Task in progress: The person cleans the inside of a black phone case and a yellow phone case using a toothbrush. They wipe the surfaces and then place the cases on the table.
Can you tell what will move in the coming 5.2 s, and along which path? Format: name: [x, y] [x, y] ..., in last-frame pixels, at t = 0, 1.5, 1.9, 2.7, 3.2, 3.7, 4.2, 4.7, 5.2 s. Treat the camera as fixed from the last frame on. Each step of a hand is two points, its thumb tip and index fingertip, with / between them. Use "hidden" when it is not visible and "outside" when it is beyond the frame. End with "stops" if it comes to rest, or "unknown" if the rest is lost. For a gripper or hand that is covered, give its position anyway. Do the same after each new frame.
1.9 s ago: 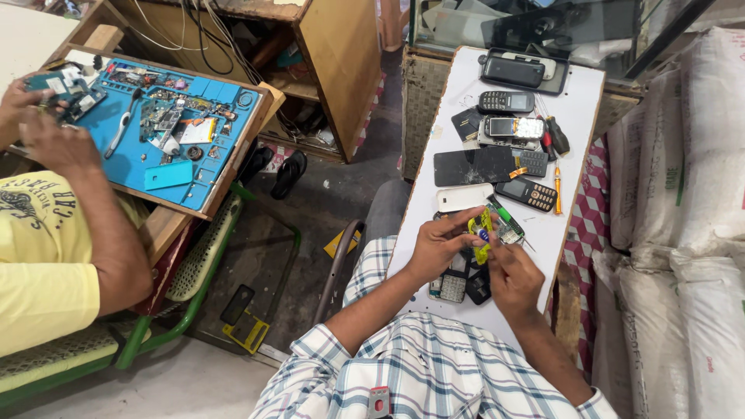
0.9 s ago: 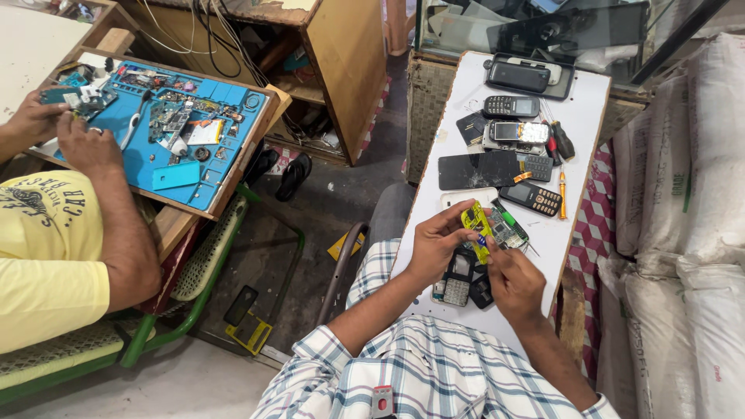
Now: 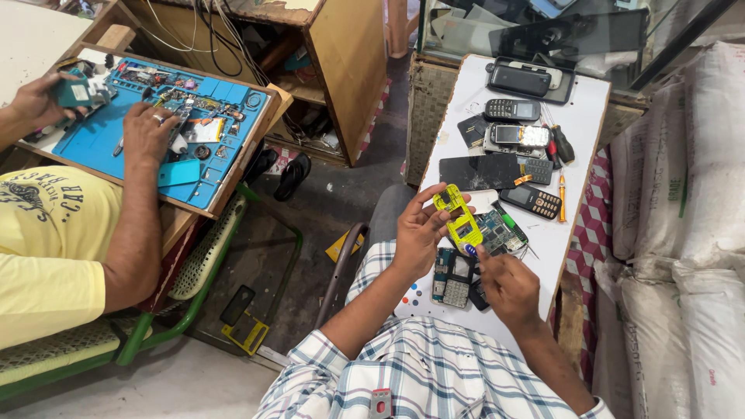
yellow phone case: [459, 219] [481, 235] [487, 255] [476, 257] [476, 244] [481, 250] stops
toothbrush: [476, 256] [519, 257] [538, 261] [497, 241] [493, 243] [503, 240] [507, 240] [495, 251] [502, 241]
left hand: [446, 212]/[445, 185] [474, 234]/[474, 206] [476, 241]/[488, 235] [470, 244]/[488, 229] [471, 235]/[489, 218] [477, 243]/[492, 219] [487, 263]/[493, 225] [484, 263]/[485, 218] [485, 264]/[488, 220]
right hand: [483, 261]/[479, 249] [499, 258]/[499, 244] [516, 250]/[516, 241] [503, 255]/[501, 230] [500, 258]/[492, 237] [503, 253]/[502, 235] [507, 255]/[507, 234] [499, 258]/[499, 239] [499, 256]/[500, 236]

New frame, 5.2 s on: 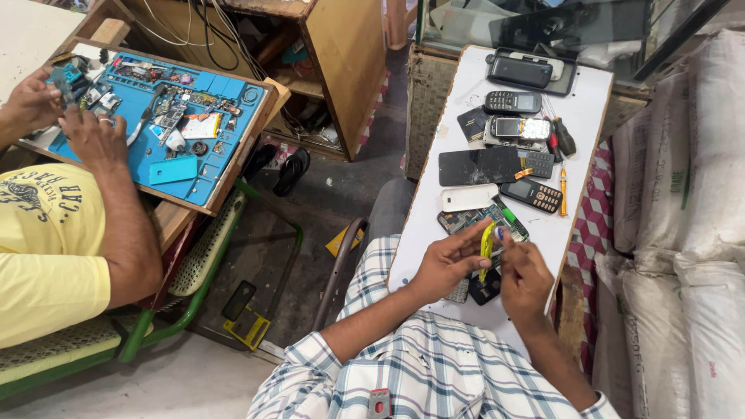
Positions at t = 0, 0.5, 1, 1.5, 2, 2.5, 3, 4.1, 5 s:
toothbrush: [503, 239] [501, 240] [496, 243] [502, 240] [499, 246] [490, 253] [501, 246] stops

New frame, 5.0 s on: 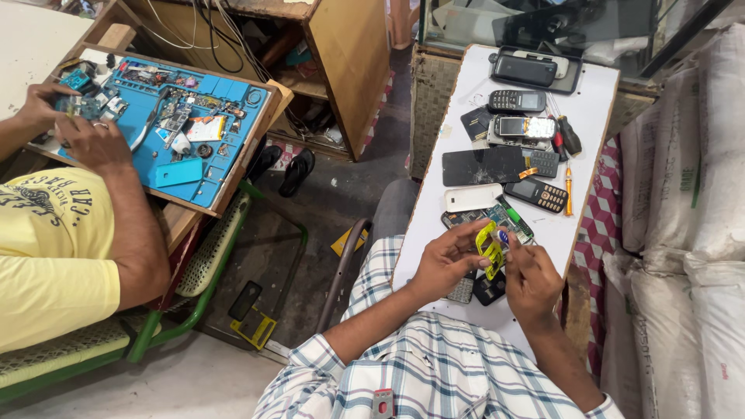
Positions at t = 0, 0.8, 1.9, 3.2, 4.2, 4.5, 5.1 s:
yellow phone case: [490, 249] [474, 235] [442, 221] hidden [432, 222] stops
toothbrush: [506, 242] [506, 245] [548, 243] [587, 267] [576, 259] [578, 263] [516, 248]
white phone back cover: [473, 198] [473, 198] [473, 198] [468, 203] [471, 198] [477, 195] [500, 215]
left hand: [485, 262]/[486, 220] [469, 246]/[464, 205] [436, 222]/[429, 192] [456, 222]/[447, 187] [458, 220]/[452, 191] [453, 223]/[446, 195] [468, 242]/[462, 216]
right hand: [509, 251]/[511, 232] [512, 251]/[511, 245] [520, 252]/[547, 224] [575, 256]/[578, 247] [552, 258]/[565, 244] [554, 261]/[567, 246] [524, 259]/[535, 229]

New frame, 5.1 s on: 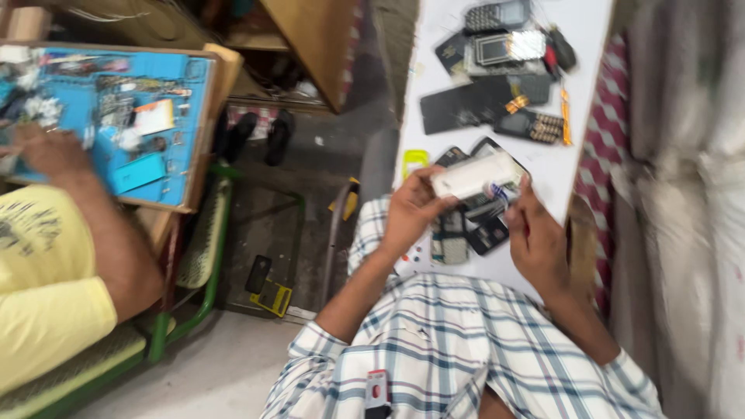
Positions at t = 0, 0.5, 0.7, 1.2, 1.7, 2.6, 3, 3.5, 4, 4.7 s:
toothbrush: [504, 200] [486, 216] [493, 209] [493, 218] [495, 207] [487, 216] [478, 233] [510, 216] [477, 237] [488, 203]
white phone back cover: [475, 176] [496, 196] [493, 200] [495, 196] [477, 192] [461, 191] [470, 191] [485, 220] [470, 197] [466, 188]
left hand: [453, 199]/[443, 171] [468, 219]/[483, 187] [468, 222]/[480, 191] [471, 202]/[484, 200] [457, 198]/[484, 183] [437, 186]/[474, 183] [454, 202]/[475, 178] [469, 218]/[499, 201] [449, 208]/[483, 182] [446, 195]/[470, 152]
right hand: [513, 211]/[523, 176] [496, 228]/[477, 208] [499, 220]/[493, 216] [496, 226]/[478, 208] [502, 223]/[491, 200] [492, 227]/[473, 208] [477, 236]/[467, 228] [506, 215]/[501, 216] [474, 245]/[460, 234] [497, 219]/[485, 196]

